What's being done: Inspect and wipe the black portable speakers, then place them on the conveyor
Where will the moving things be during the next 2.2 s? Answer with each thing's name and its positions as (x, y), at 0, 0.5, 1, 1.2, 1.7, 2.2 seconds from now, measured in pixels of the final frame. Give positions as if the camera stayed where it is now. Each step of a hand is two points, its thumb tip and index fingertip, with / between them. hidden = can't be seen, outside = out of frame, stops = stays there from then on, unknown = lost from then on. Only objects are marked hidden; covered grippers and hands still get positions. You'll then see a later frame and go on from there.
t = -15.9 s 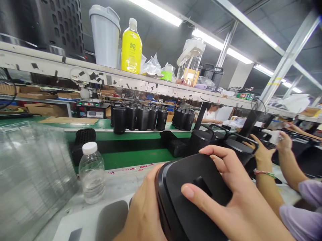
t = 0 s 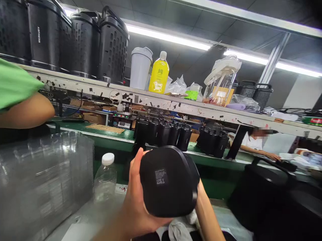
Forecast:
black portable speaker: (169, 181) (173, 176) (167, 189) (159, 213) (155, 223) (165, 232)

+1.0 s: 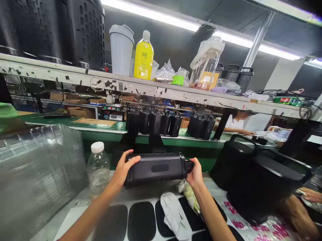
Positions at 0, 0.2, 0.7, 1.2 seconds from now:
black portable speaker: (157, 168) (150, 187) (148, 196) (156, 200)
left hand: (138, 156)/(134, 152) (126, 177)/(124, 167) (124, 195)/(121, 174) (131, 236)/(119, 185)
right hand: (190, 160)/(186, 160) (189, 173)/(182, 168) (179, 181)/(180, 184) (192, 169)/(192, 183)

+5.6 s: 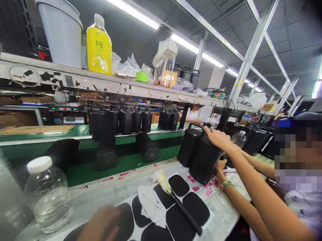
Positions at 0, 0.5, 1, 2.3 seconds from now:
black portable speaker: (206, 158) (203, 168) (128, 195) (132, 200)
right hand: (205, 130)/(214, 130) (206, 143)/(213, 148) (165, 156)/(166, 167) (166, 167)/(167, 173)

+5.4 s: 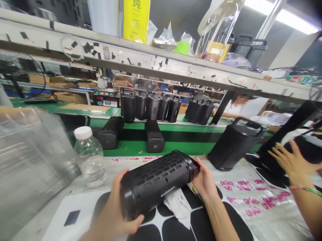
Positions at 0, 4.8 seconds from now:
black portable speaker: (233, 145) (227, 171)
left hand: (137, 209)/(126, 171) (142, 201)/(140, 166)
right hand: (194, 158)/(189, 159) (297, 164)/(297, 175)

